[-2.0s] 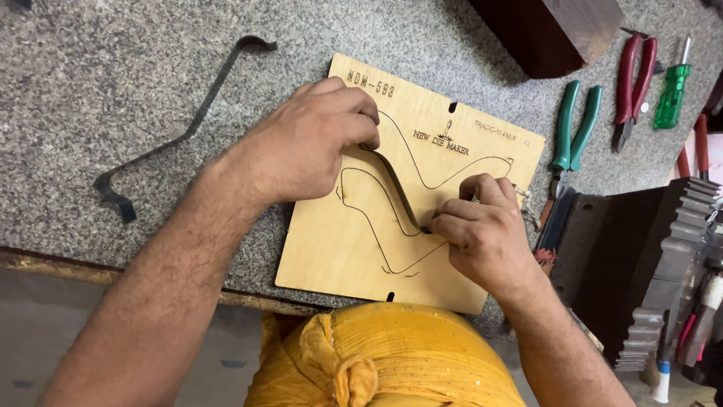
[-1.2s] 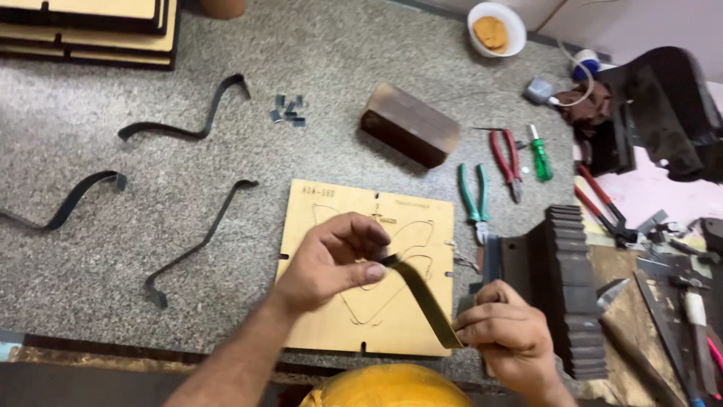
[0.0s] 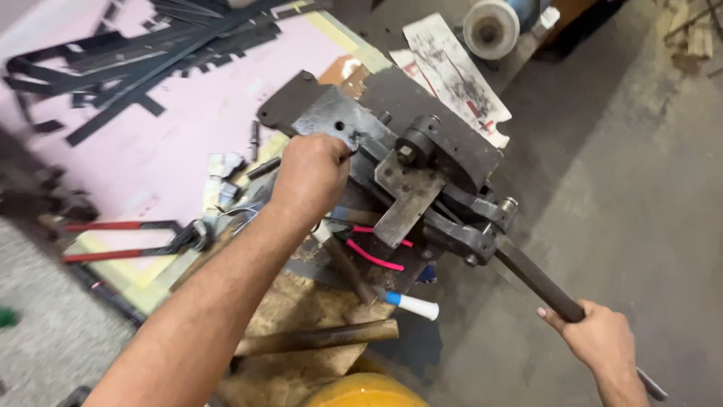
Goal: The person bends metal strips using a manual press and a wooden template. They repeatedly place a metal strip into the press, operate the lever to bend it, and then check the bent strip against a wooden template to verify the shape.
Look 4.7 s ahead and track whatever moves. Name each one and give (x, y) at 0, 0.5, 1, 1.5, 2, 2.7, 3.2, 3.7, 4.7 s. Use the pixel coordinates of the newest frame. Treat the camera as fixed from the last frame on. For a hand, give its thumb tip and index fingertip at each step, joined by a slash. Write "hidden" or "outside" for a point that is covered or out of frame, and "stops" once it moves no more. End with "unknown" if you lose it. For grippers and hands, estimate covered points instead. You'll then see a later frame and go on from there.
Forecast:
V-shaped bent steel strip: (346, 157) (279, 190) (268, 186) (313, 203) outside outside outside outside outside
long steel press lever: (571, 311) (606, 317) (588, 313) (525, 352) hidden hidden hidden hidden hidden
left hand: (344, 160)/(347, 158) (357, 146)/(354, 150) (357, 145)/(357, 148) (320, 224)/(315, 194) outside outside outside outside outside
right hand: (545, 317)/(570, 322) (582, 325)/(604, 336) (565, 327)/(588, 337) (453, 333)/(469, 283) outside outside outside outside outside

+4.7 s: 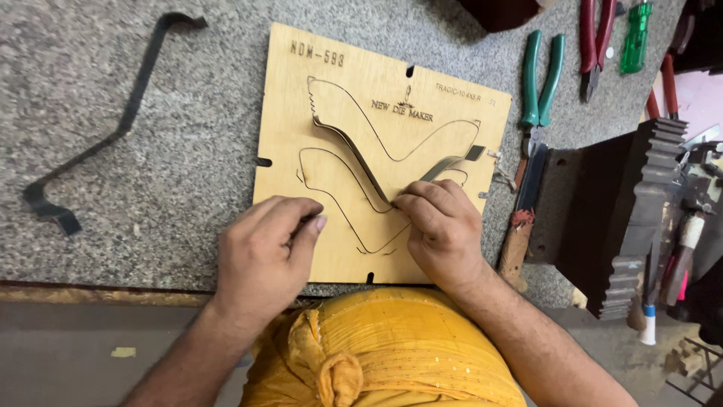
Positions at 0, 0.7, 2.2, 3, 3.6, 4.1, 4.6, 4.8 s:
V-shaped bent steel strip: (390, 202) (379, 207) outside (708, 321) outside (704, 206) (700, 203) (697, 205)
long steel press lever: hidden hidden outside outside outside (599, 397) (597, 401) outside
left hand: (320, 216)/(316, 207) (366, 207)/(350, 168) (718, 312)/outside outside outside (689, 200)/(686, 203) (677, 200)/(676, 203) (677, 199)/(675, 202)
right hand: (422, 207)/(399, 197) (412, 213)/(392, 204) (680, 363)/(698, 356) (696, 341)/(684, 325) (719, 293)/(698, 283) (593, 382)/(596, 398) (595, 392)/outside (599, 395)/outside

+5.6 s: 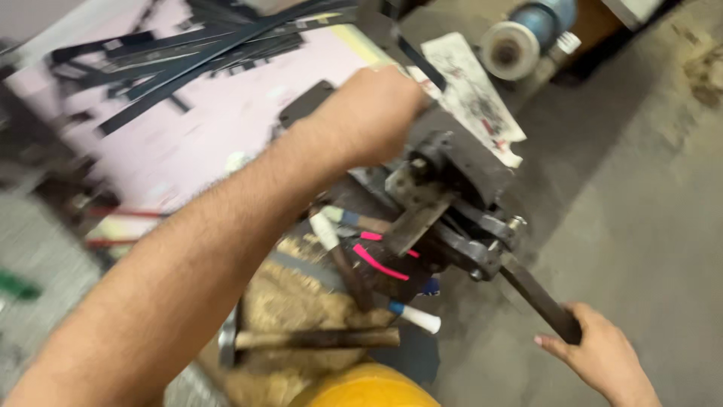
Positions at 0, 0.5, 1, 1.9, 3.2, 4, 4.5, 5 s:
V-shaped bent steel strip: (432, 77) outside outside outside outside outside outside outside
left hand: (385, 126)/(396, 123) outside outside outside outside outside outside outside
right hand: (541, 329)/(567, 308) outside outside outside outside outside outside outside

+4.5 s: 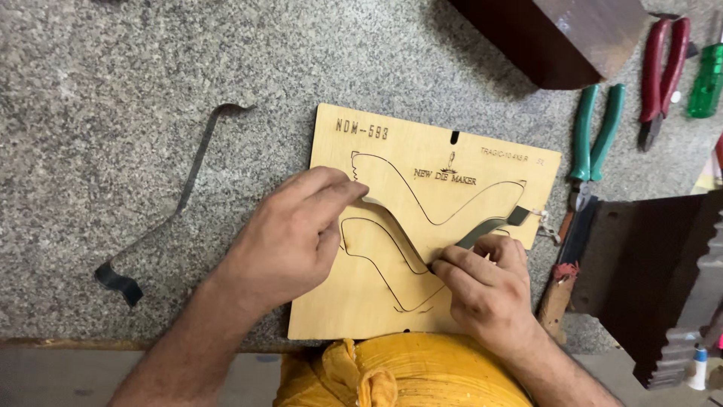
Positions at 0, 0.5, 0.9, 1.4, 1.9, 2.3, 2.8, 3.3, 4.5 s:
V-shaped bent steel strip: (429, 266) (430, 257) (435, 252) (482, 300) outside (653, 310) outside stops
cross-peen hammer with wooden handle: (693, 351) (693, 351) (693, 351) (693, 351) (693, 351) (701, 352) (627, 305) outside outside
left hand: (333, 218)/(360, 187) (335, 217)/(362, 186) (340, 214)/(362, 182) (382, 274)/(387, 265) outside/(546, 404) (623, 386)/(620, 344) (692, 332)/(684, 309) (692, 327)/(690, 312) (689, 326)/(688, 314)
right hand: (462, 277)/(435, 261) (462, 281)/(439, 256) (460, 287)/(444, 253) (488, 315)/(484, 295) outside (676, 350)/(704, 347) (630, 344)/(645, 344) outside outside

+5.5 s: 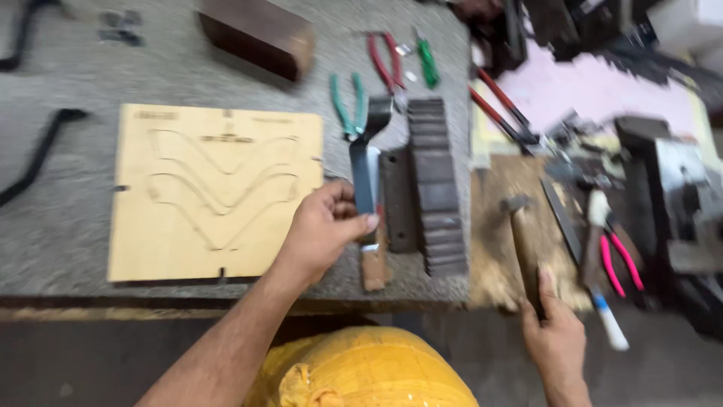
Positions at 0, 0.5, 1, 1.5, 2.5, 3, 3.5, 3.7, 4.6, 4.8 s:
V-shaped bent steel strip: (360, 153) (210, 202) (220, 233) (225, 222) hidden hidden (271, 233) (248, 223) (211, 220) (210, 222)
cross-peen hammer with wooden handle: (528, 262) (441, 278) stops
left hand: (372, 222)/(367, 205) (210, 218)/(197, 200) (147, 225)/(163, 212) (154, 198)/(163, 181) outside outside unknown
right hand: (525, 303)/(544, 272) (344, 264)/(348, 239) (247, 242)/(233, 212) (249, 242)/(242, 225) unknown

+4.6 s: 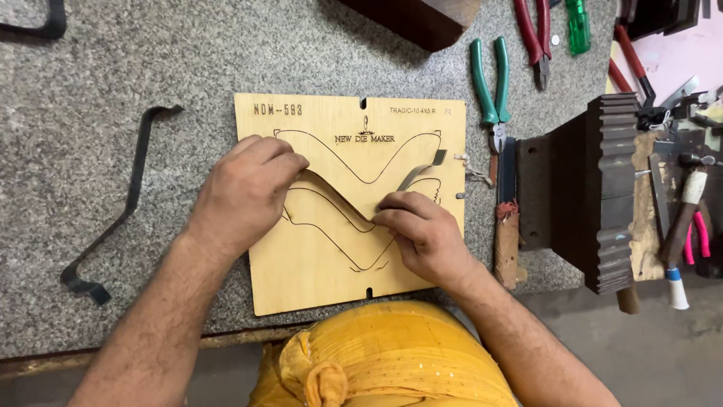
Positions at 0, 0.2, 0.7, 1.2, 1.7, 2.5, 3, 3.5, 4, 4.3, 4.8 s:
V-shaped bent steel strip: (371, 219) (371, 223) (373, 221) (385, 219) (378, 221) (375, 223) (373, 223) (372, 221) (380, 233) (411, 254) (548, 246)
cross-peen hammer with wooden handle: (627, 298) (627, 298) (627, 298) (627, 298) (627, 298) (627, 298) (627, 298) (627, 298) (627, 298) (627, 298) (638, 242)
left hand: (290, 171)/(301, 163) (291, 169)/(304, 162) (292, 172)/(303, 163) (297, 177)/(300, 136) (297, 175)/(300, 166) (282, 173)/(303, 151) (269, 170)/(302, 142) (270, 180)/(305, 139) (286, 173)/(280, 106) (406, 207)/(404, 175) (569, 243)/(557, 234)
right hand: (392, 226)/(379, 218) (392, 227)/(377, 220) (394, 225)/(378, 216) (417, 225)/(417, 201) (405, 225)/(383, 215) (407, 229)/(380, 218) (406, 227)/(380, 218) (401, 221)/(377, 216) (403, 230)/(388, 225) (429, 264)/(432, 259) (614, 261)/(635, 252)

